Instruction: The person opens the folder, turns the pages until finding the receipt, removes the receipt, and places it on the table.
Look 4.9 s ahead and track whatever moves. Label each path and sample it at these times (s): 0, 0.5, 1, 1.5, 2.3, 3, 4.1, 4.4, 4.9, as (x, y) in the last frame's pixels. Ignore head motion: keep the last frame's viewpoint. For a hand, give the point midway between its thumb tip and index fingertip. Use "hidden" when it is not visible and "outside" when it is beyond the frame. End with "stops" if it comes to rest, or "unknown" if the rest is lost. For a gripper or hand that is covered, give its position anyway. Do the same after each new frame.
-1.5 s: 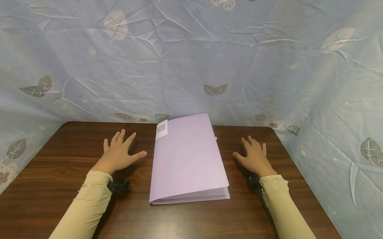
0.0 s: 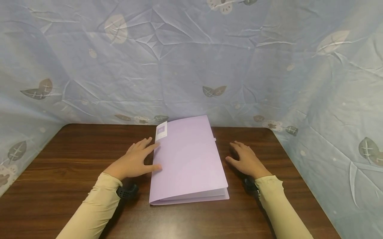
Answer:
left hand: (160, 154) (166, 159) (167, 161) (172, 163) (172, 168) (180, 172) (214, 190) (217, 191) (221, 191)
right hand: (228, 150) (225, 151) (222, 151) (222, 150) (219, 158) unknown

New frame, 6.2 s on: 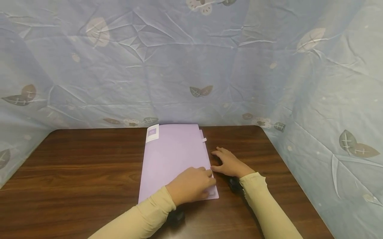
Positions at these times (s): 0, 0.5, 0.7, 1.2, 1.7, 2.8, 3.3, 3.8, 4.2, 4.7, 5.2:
purple folder: (177, 161) (176, 158) (176, 157) (175, 158) (176, 159) (177, 159) (173, 154) (168, 162) (165, 166) (150, 166) (139, 166)
left hand: (209, 188) (204, 182) (203, 181) (200, 179) (197, 180) (197, 177) (188, 170) (168, 163) (150, 162) (118, 153) (108, 172)

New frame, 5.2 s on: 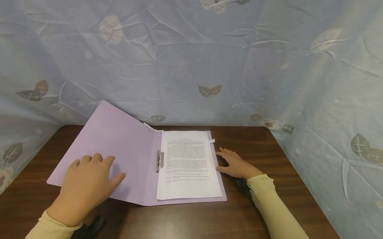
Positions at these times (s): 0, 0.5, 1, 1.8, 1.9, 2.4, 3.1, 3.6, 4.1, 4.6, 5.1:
purple folder: (148, 164) (147, 165) (148, 166) (148, 168) (149, 168) (149, 168) (150, 168) (152, 171) stops
left hand: (118, 169) (128, 179) (138, 171) (152, 154) (152, 154) (156, 158) (157, 162) (160, 165) stops

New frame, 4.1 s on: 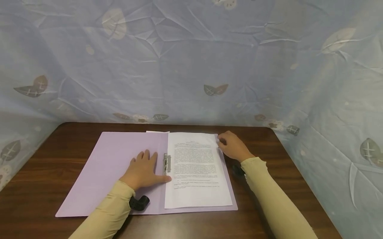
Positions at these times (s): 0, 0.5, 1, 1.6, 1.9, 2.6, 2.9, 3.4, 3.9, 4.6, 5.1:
right hand: (217, 140) (212, 139) (212, 137) (212, 138) (212, 138) (212, 138) (211, 139) (210, 139) (213, 135) (216, 150) (219, 159)

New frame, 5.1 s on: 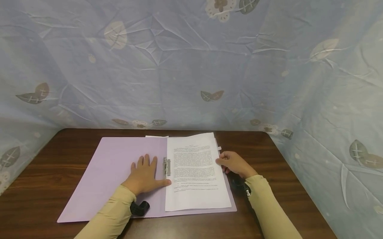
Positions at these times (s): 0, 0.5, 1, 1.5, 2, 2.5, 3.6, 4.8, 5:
purple folder: (154, 175) (154, 175) (158, 174) (160, 173) (168, 172) (178, 172) (183, 171) stops
white printed page: (195, 171) (196, 170) (198, 171) (201, 171) (208, 171) (215, 169) (220, 169) (221, 165) (222, 164)
left hand: (163, 169) (163, 169) (164, 169) (158, 171) (154, 170) (154, 170) (158, 171) (158, 171) unknown
right hand: (216, 162) (217, 162) (219, 163) (223, 164) (228, 164) (235, 162) (239, 161) (243, 159) (244, 155)

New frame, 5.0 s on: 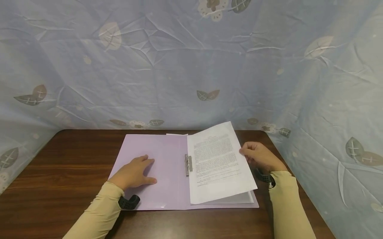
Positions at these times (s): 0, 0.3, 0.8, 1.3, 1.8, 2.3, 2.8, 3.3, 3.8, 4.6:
white printed page: (218, 163) (217, 160) (215, 159) (207, 158) (188, 155) (170, 157) (166, 162) (165, 165) stops
right hand: (241, 154) (240, 150) (236, 145) (218, 136) (183, 136) (157, 148) (147, 160) (144, 165) (165, 165) (226, 155)

